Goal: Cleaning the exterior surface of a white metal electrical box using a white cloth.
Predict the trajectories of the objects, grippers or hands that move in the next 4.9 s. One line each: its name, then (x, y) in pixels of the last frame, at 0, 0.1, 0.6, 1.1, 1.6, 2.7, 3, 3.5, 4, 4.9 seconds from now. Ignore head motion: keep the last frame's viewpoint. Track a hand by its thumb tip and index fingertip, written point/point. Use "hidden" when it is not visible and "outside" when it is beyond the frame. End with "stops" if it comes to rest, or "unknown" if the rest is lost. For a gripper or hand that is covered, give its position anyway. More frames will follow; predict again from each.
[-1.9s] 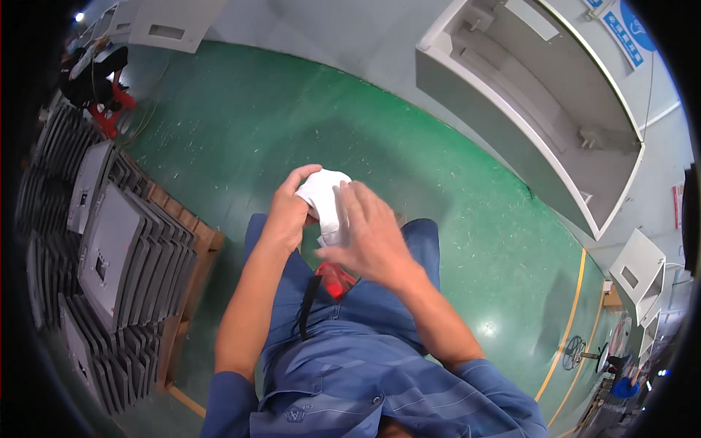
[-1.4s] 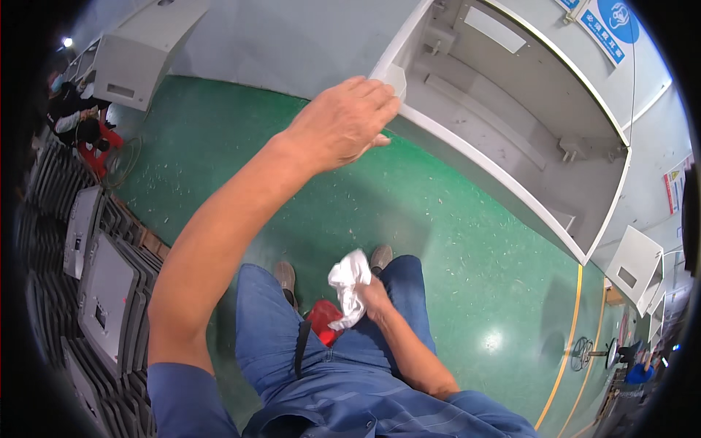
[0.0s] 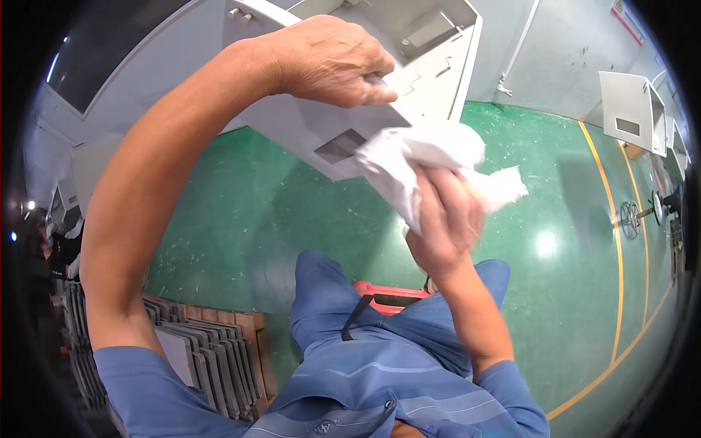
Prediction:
white cloth: (427, 162) (409, 150) (361, 185) (414, 152) (373, 225) (319, 192) (342, 198) (268, 125) (314, 220) (261, 183)
white metal electrical box: (367, 88) (362, 95) (405, 117) (398, 139) (445, 111) (340, 112) (293, 115) (268, 126) (243, 136) (217, 154)
left hand: (375, 96)/(341, 77) (395, 92)/(355, 73) (425, 95)/(376, 76) (421, 97)/(368, 81) (436, 86)/(385, 70) (379, 90)/(333, 93) (328, 82)/(294, 81) (322, 78)/(292, 77) (285, 88)/(265, 90) (266, 98)/(244, 95)
right hand: (416, 194)/(420, 175) (394, 175)/(390, 157) (347, 195)/(344, 189) (405, 174)/(402, 165) (372, 218)/(369, 212) (297, 202)/(297, 197) (319, 211)/(317, 204) (264, 162)/(253, 146) (319, 227)/(319, 223) (242, 202)/(240, 198)

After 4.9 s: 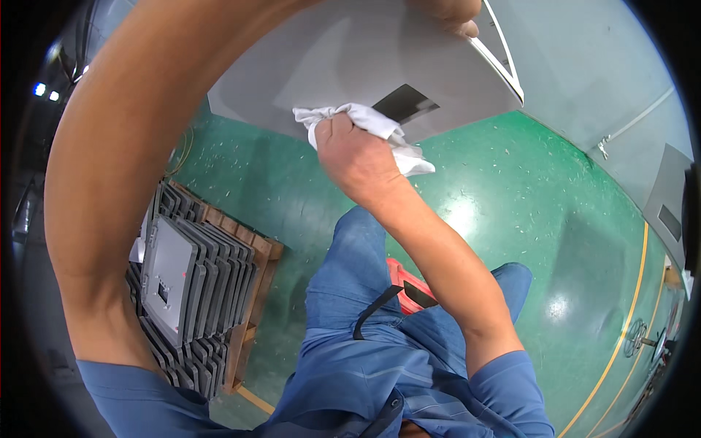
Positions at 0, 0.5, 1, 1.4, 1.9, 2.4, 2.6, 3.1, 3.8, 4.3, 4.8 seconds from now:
white cloth: (367, 126) (380, 158) (482, 197) (442, 91) (322, 135) (320, 147) (334, 187) (428, 162) (392, 223) (391, 236) (408, 206)
white metal electrical box: (367, 66) (357, 74) (365, 65) (335, 68) (288, 83) (284, 75) (293, 66) (254, 43) (210, 44) (210, 44) (239, 20)
left hand: (461, 34)/(419, 14) (417, 9)/(380, 0) (387, 7)/outside (362, 7)/(328, 1) outside outside (308, 3)/(272, 3) outside (386, 223)/(385, 206) (385, 224)/(391, 217) (211, 17)/(197, 20)
right hand: (334, 137)/(333, 131) (348, 165)/(350, 157) (483, 169)/(479, 168) (410, 126)/(418, 105) (308, 148)/(311, 146) (296, 161)/(297, 155) (326, 164)/(323, 168) (453, 146)/(434, 135) (409, 203)/(391, 201) (391, 239)/(389, 223) (409, 201)/(411, 187)

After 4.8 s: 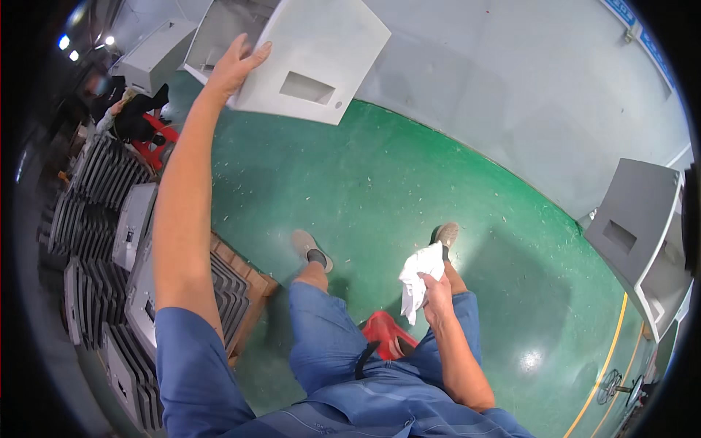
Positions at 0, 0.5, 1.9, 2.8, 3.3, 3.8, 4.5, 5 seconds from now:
white cloth: (419, 277) (276, 27) (310, 34) (280, 72) (350, 146) (425, 210) (457, 234) (539, 140)
white metal electrical box: (290, 55) (335, 56) (265, 56) (273, 54) (272, 41) (345, 13) stops
white metal electrical box: (637, 235) (637, 235) (637, 235) (637, 235) (637, 235) (637, 235) (637, 235) (618, 172)
left hand: (267, 45)/(246, 41) (250, 38)/(271, 35) (254, 43)/(253, 57) (244, 23)/(266, 34) (224, 19)/(230, 24) (400, 76)/(411, 55) (454, 234)/(454, 228) (527, 163)/(522, 140)
right hand: (421, 273)/(424, 259) (270, 60)/(295, 34) (322, 2)/outside (285, 63)/(282, 56) (359, 134)/(342, 135) (423, 216)/(418, 203) (469, 236)/(456, 236) (564, 188)/(569, 201)

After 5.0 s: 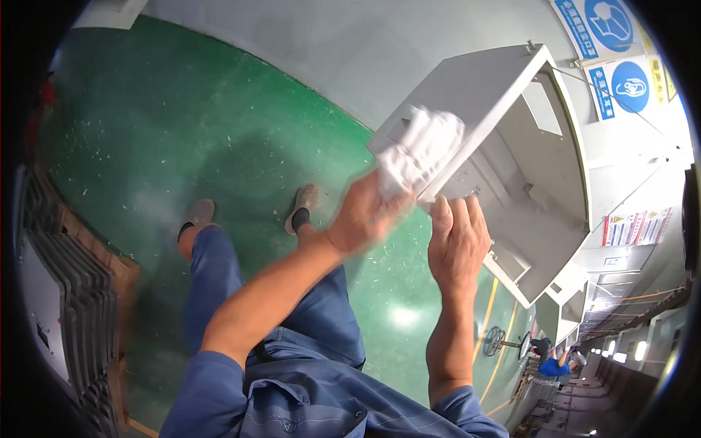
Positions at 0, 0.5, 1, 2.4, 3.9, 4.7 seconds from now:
white cloth: (422, 151) (386, 145) (393, 136) (284, 195) (265, 203) (163, 239)
white metal electrical box: (498, 164) (488, 164) (486, 170) (435, 116) (399, 166) (376, 127)
left hand: (401, 177)/(399, 145) (381, 166)/(384, 155) (395, 138)/(395, 142) (271, 182)/(276, 185) (261, 238)/(267, 216) (183, 218)/(183, 209)
right hand: (440, 204)/(443, 215) (451, 204)/(446, 229) (449, 199)/(446, 222) (411, 210)/(410, 235) (329, 288)/(343, 313) (244, 248)/(269, 262)

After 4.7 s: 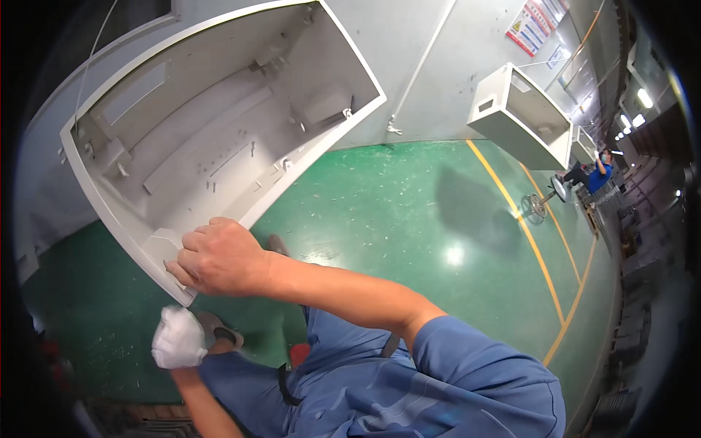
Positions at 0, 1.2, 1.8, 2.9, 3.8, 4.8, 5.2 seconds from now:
white cloth: (179, 337) (262, 270) (287, 296) (256, 192) (197, 139) (106, 115) (191, 177)
white metal electrical box: (214, 142) (144, 150) (144, 150) (149, 131) (148, 142) (141, 141) (125, 175)
left hand: (181, 312)/(175, 306) (254, 286)/(249, 268) (289, 129)/(279, 110) (178, 149)/(171, 170) (179, 213)/(155, 215) (151, 216)/(133, 227) (135, 231)/(120, 235)
right hand: (178, 267)/(201, 267) (287, 287)/(267, 281) (294, 296)/(287, 284) (276, 190)/(260, 185) (198, 149)/(196, 146) (153, 130)/(154, 108) (198, 163)/(195, 164)

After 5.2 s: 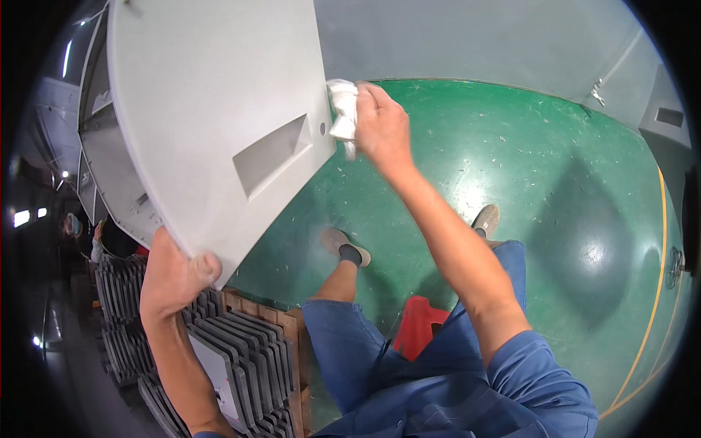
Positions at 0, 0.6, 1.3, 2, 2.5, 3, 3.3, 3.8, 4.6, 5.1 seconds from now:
white cloth: (343, 113) (331, 175) (381, 299) (252, 154) (297, 159) (481, 330) (489, 338) (450, 347) (463, 354) (462, 342)
white metal electrical box: (208, 131) (198, 134) (189, 105) (149, 157) (127, 174) (109, 191) stops
left hand: (217, 257)/(211, 217) (112, 227)/(172, 201) (152, 154)/(157, 152) (158, 179)/(154, 177) unknown
right hand: (357, 94)/(353, 90) (340, 156)/(341, 150) (377, 274)/(377, 282) (285, 172)/(257, 153) (269, 145)/(261, 128) (500, 312)/(479, 307) (503, 328)/(482, 325) (450, 350)/(447, 333) (459, 353)/(456, 342) (458, 341)/(454, 334)

